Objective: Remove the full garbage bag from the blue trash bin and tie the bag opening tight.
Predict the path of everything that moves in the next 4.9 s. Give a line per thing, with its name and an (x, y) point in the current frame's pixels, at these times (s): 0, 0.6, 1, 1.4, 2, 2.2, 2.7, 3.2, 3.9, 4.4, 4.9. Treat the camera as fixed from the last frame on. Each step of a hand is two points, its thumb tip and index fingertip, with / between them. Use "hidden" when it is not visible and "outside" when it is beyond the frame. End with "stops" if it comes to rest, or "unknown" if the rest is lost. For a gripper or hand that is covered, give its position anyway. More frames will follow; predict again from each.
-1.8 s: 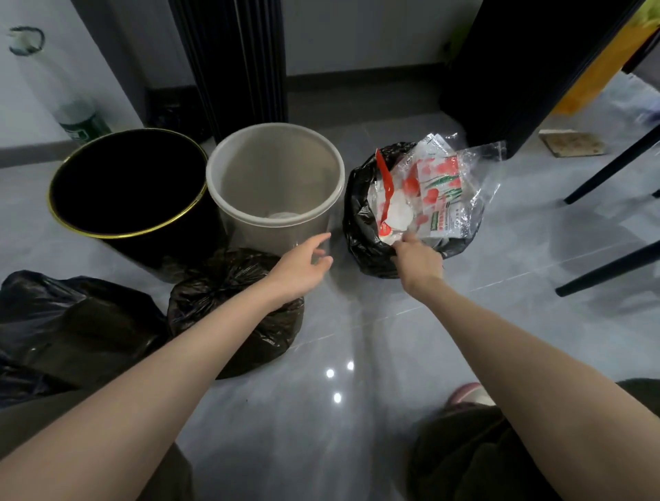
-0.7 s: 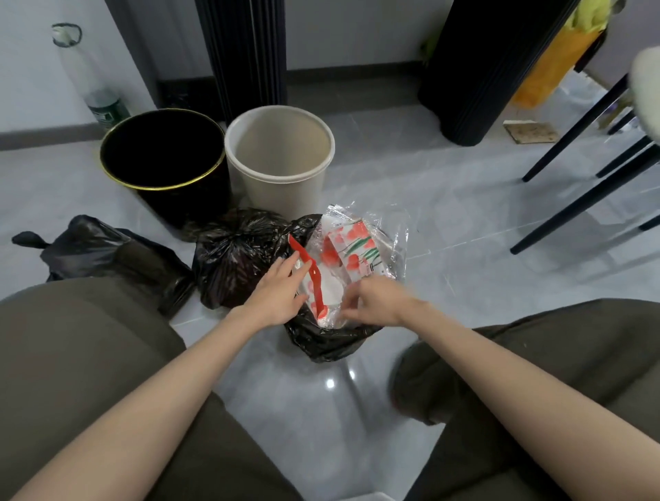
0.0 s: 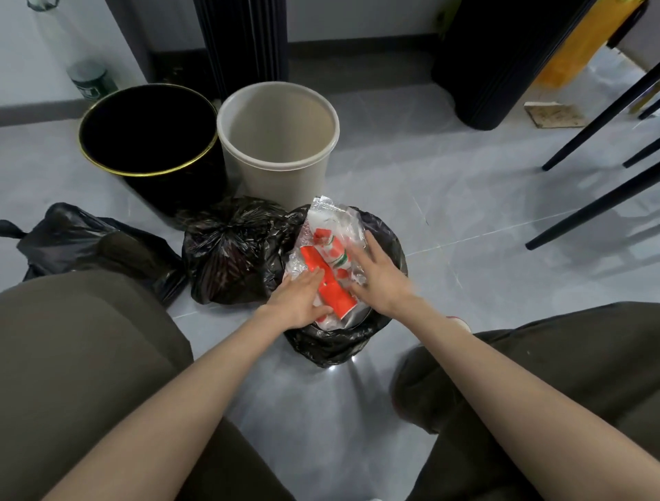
black garbage bag: (336, 284) (336, 286) (333, 287) (326, 295) (320, 299) (323, 297) (326, 298) (313, 300) (309, 304) (322, 289) (320, 293)
red and clear plastic packaging: (330, 267) (320, 273) (316, 277) (309, 292) (312, 303) (317, 308) (345, 323) stops
left hand: (332, 307)/(322, 265) (263, 264)/(254, 249) (267, 291)/(274, 300) (249, 293)/(248, 295) (270, 239)/(281, 243) (279, 233)/(294, 237) (330, 291)/(339, 283) (320, 304)/(323, 294) (317, 307)/(317, 298) (330, 298)/(321, 288) (298, 283)/(282, 260)
right hand: (345, 279)/(349, 236) (332, 307)/(329, 259) (327, 312)/(326, 267) (321, 317)/(327, 284) (308, 325)/(310, 295) (319, 302)/(321, 307) (391, 286)/(367, 284) (365, 311)/(363, 312) (366, 319)/(363, 315) (384, 258)/(379, 260) (361, 263)/(369, 249)

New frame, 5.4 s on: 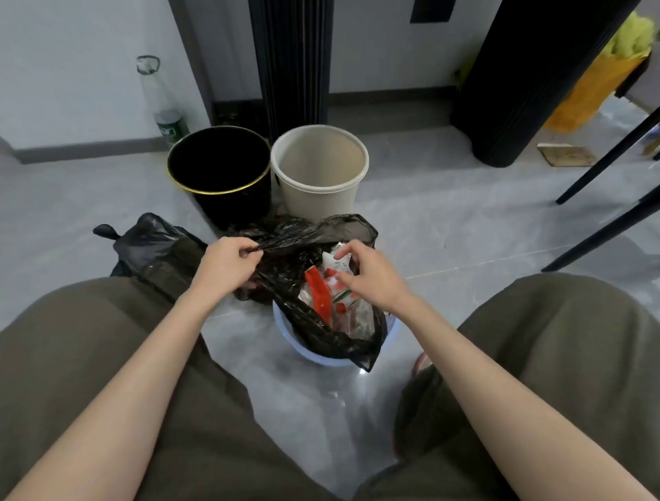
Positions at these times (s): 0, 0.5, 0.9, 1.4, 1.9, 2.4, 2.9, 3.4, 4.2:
black garbage bag: (325, 289) (321, 298) (326, 308) (336, 311) (342, 315) (332, 324) (332, 319) stops
red and clear plastic packaging: (335, 297) (336, 307) (338, 314) (334, 316) (330, 318) (327, 320) (327, 320) hidden hidden
left hand: (260, 248)/(264, 251) (243, 252)/(252, 258) (260, 245)/(266, 247) (247, 235)/(247, 231) (292, 273)/(300, 279) (270, 261)/(280, 278) (340, 299)/(333, 271) (341, 301)/(334, 274) (332, 299)/(314, 293)
right hand: (337, 273)/(337, 257) (277, 295)/(286, 231) (264, 325)/(282, 269) (290, 302)/(292, 303) (296, 311)/(294, 322) (318, 285)/(311, 267) (371, 277)/(368, 286) (396, 257)/(395, 257) (387, 297)/(388, 265)

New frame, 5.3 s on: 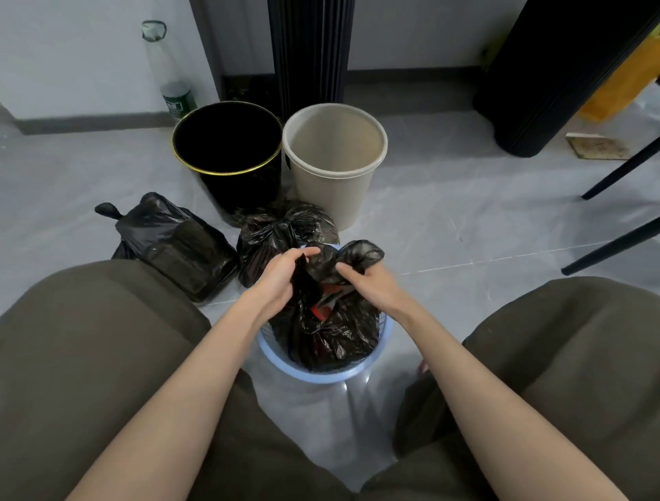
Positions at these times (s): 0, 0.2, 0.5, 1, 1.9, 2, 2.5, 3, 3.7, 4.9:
blue plastic mesh trash bin: (323, 318) (323, 318) (323, 318) (357, 302) (411, 227) (408, 218) (425, 196) stops
black garbage bag: (328, 315) (324, 320) (322, 321) (354, 302) (561, 236) (558, 233) (461, 251) (368, 308) (315, 329) (319, 329)
left hand: (303, 253)/(322, 253) (312, 237)/(329, 246) (316, 232)/(329, 237) (317, 309)/(309, 322) (394, 248)/(393, 252) (395, 241)/(395, 247) (402, 202)/(403, 211) (349, 229)/(352, 236) (293, 242)/(297, 255) (312, 294)/(317, 290)
right hand: (336, 264)/(335, 263) (302, 297)/(317, 262) (298, 295)/(310, 291) (358, 255)/(356, 267) (622, 178)/(598, 189) (607, 179)/(587, 189) (503, 204)/(483, 216) (367, 264)/(368, 279) (358, 261)/(350, 265) (379, 320)/(376, 330)

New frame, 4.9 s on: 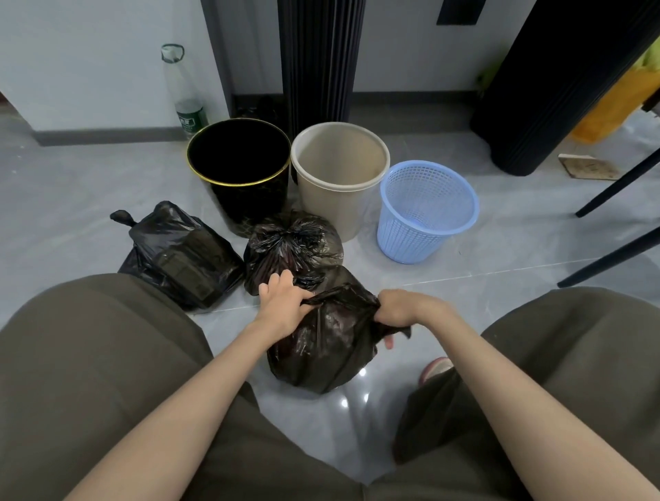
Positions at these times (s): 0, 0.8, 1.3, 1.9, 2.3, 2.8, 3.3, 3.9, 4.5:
black garbage bag: (325, 333) (327, 329) (325, 332) (341, 313) (340, 328) (331, 342) (355, 339) (353, 329) (349, 330)
left hand: (319, 300)/(323, 295) (321, 300)/(330, 293) (314, 302)/(331, 277) (266, 303)/(280, 288) (303, 301)/(300, 314) (323, 311)/(317, 316) (313, 299)/(316, 260) (337, 273)/(355, 278) (347, 268)/(357, 285)
right hand: (383, 324)/(380, 334) (388, 300)/(383, 278) (355, 292)/(347, 308) (400, 268)/(378, 270) (341, 296)/(334, 291) (307, 337)/(324, 305) (342, 314)/(349, 313) (343, 300)/(349, 301) (343, 303)/(349, 308)

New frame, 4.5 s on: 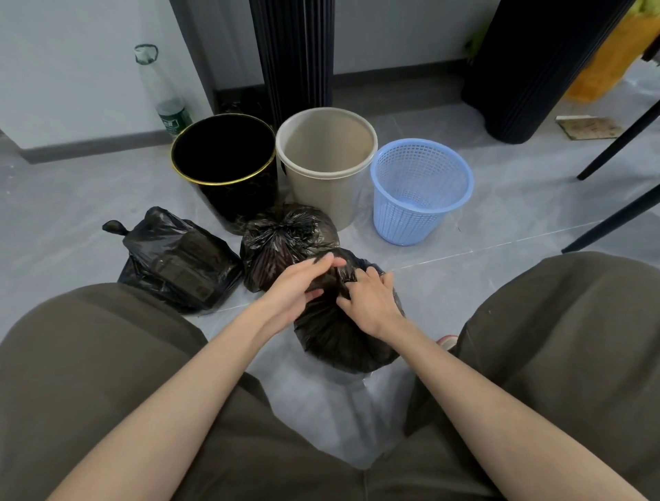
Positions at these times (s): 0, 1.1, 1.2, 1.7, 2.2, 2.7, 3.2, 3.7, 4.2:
black garbage bag: (345, 318) (335, 326) (335, 323) (339, 317) (341, 322) (333, 322) (329, 325) (325, 326) (331, 329)
left hand: (337, 257)/(348, 273) (330, 265)/(345, 265) (320, 263)/(333, 259) (335, 278)/(340, 260) (357, 285)/(350, 280) (355, 299)/(347, 278) (362, 292)/(349, 281) (344, 284)/(337, 295) (353, 293)/(354, 290)
right hand: (338, 292)/(346, 296) (335, 308)/(353, 311) (351, 294)/(350, 306) (368, 288)/(350, 278) (360, 296)/(355, 286) (375, 293)/(349, 263) (365, 275)/(352, 254) (369, 280)/(377, 260) (357, 263)/(343, 273)

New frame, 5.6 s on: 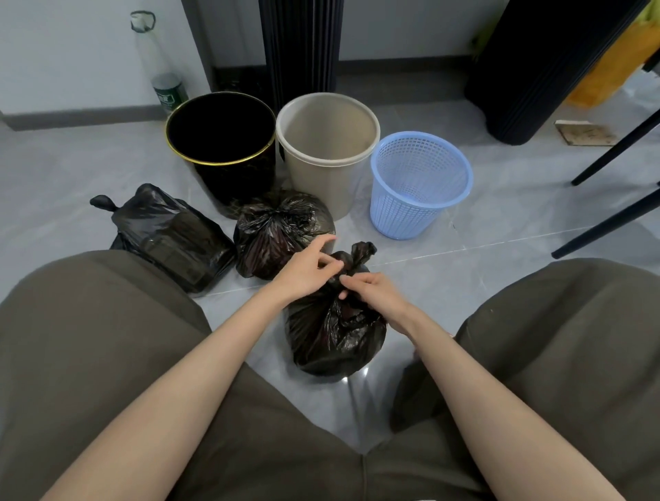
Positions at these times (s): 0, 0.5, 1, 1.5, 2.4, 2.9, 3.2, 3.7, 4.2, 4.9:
black garbage bag: (335, 322) (340, 321) (346, 307) (339, 317) (324, 311) (333, 308) (330, 296) (332, 304) (326, 298) (318, 316)
left hand: (342, 265)/(340, 241) (339, 297)/(336, 295) (309, 254)/(333, 236) (331, 298)/(333, 291) (321, 257)/(312, 262) (315, 255)/(309, 258) (291, 260)/(284, 271) (299, 249)/(319, 260) (279, 247)/(290, 261) (339, 281)/(337, 285)
right hand: (340, 276)/(339, 296) (348, 274)/(344, 273) (350, 299)/(348, 292) (363, 281)/(357, 283) (339, 270)/(344, 267) (356, 285)/(361, 288) (374, 287)/(379, 291) (367, 278)/(368, 281) (370, 276)/(371, 280) (349, 253)/(350, 260)

